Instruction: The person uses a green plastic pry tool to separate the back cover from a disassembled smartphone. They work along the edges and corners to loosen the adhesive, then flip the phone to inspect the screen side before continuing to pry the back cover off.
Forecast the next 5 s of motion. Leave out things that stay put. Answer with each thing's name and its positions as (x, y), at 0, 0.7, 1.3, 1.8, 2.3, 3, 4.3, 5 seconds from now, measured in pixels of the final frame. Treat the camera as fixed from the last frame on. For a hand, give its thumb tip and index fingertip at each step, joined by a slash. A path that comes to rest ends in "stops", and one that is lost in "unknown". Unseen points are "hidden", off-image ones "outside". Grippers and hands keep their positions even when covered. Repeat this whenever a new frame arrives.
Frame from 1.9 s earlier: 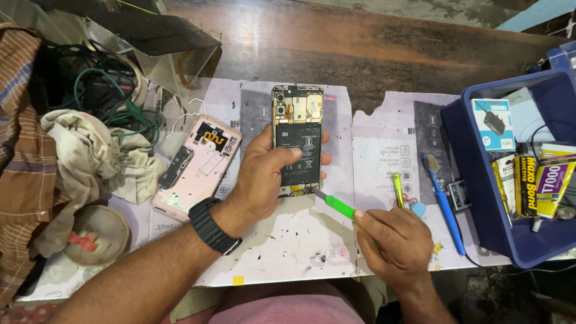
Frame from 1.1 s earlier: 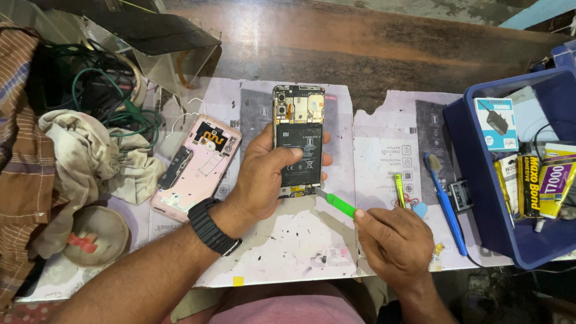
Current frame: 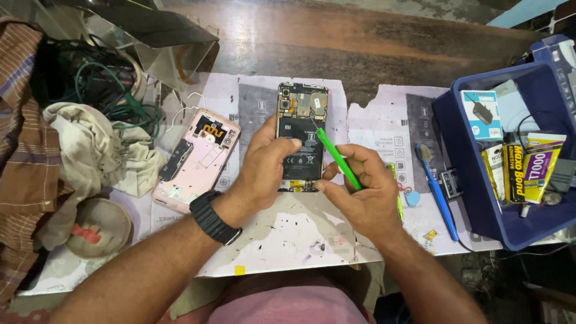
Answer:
black smartphone with exposed battery: (301, 138) (299, 138) (303, 140) (304, 140) (302, 140) (302, 138) (305, 142) (307, 162)
green plastic pry tool with metal blade: (345, 168) (342, 170) (352, 166) (363, 168) (370, 172) (369, 173) (357, 165) (415, 174)
left hand: (294, 145)/(306, 118) (296, 153)/(306, 116) (296, 153)/(309, 119) (297, 154)/(309, 120) (296, 153)/(307, 119) (295, 154)/(305, 118) (303, 153)/(313, 127) (306, 158)/(324, 144)
right hand: (321, 186)/(338, 147) (321, 181)/(334, 152) (343, 177)/(344, 156) (366, 178)/(348, 161) (375, 181)/(355, 169) (375, 181)/(355, 171) (356, 173)/(352, 147) (403, 182)/(388, 158)

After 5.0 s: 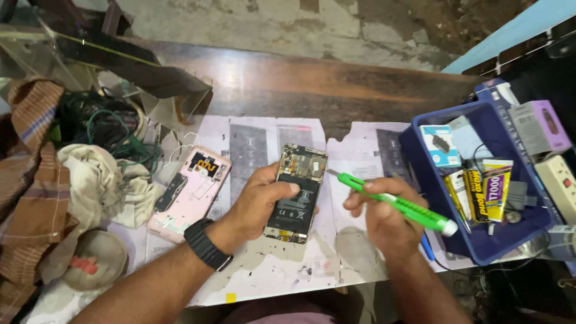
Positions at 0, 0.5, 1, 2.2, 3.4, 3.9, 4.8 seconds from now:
black smartphone with exposed battery: (296, 193) (304, 194) (307, 198) (307, 196) (309, 198) (309, 197) (292, 185)
green plastic pry tool with metal blade: (392, 202) (401, 198) (402, 194) (392, 189) (370, 196) (386, 195) (356, 192)
left hand: (295, 189)/(311, 175) (300, 195)/(313, 181) (299, 202)/(318, 185) (294, 203)/(318, 181) (301, 198)/(317, 181) (300, 197)/(316, 179) (278, 178)/(297, 157)
right hand: (383, 210)/(368, 188) (382, 197)/(383, 183) (381, 200)/(380, 185) (373, 195)/(372, 178) (349, 197)/(347, 183) (364, 197)/(364, 182) (344, 192)/(342, 180)

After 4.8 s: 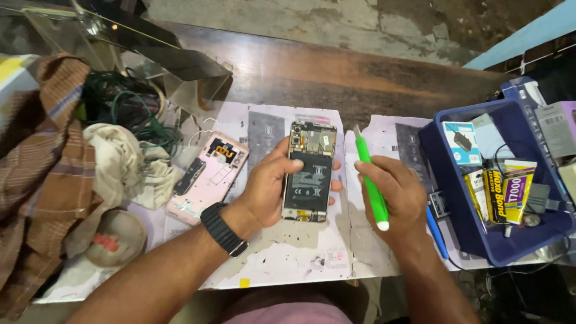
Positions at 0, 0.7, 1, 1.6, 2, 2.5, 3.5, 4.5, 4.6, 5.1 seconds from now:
black smartphone with exposed battery: (310, 171) (299, 166) (309, 171) (316, 174) (317, 175) (306, 173) (315, 181) (312, 181) (312, 180) (315, 176)
green plastic pry tool with metal blade: (372, 180) (332, 202) stops
left hand: (296, 164)/(315, 143) (292, 141)/(317, 156) (306, 153)/(315, 135) (318, 160)/(323, 137) (321, 160)/(324, 135) (296, 144)/(331, 154) (306, 148)/(342, 172) (311, 155)/(324, 153) (310, 154)/(322, 151) (316, 156)/(318, 144)
right hand: (361, 179)/(361, 166) (313, 160)/(311, 153) (321, 161)/(322, 155) (330, 174)/(331, 171) (330, 177)/(332, 174) (311, 188)/(313, 172) (324, 186)/(328, 160) (325, 186)/(330, 162) (328, 185)/(331, 160) (336, 176)/(332, 167)

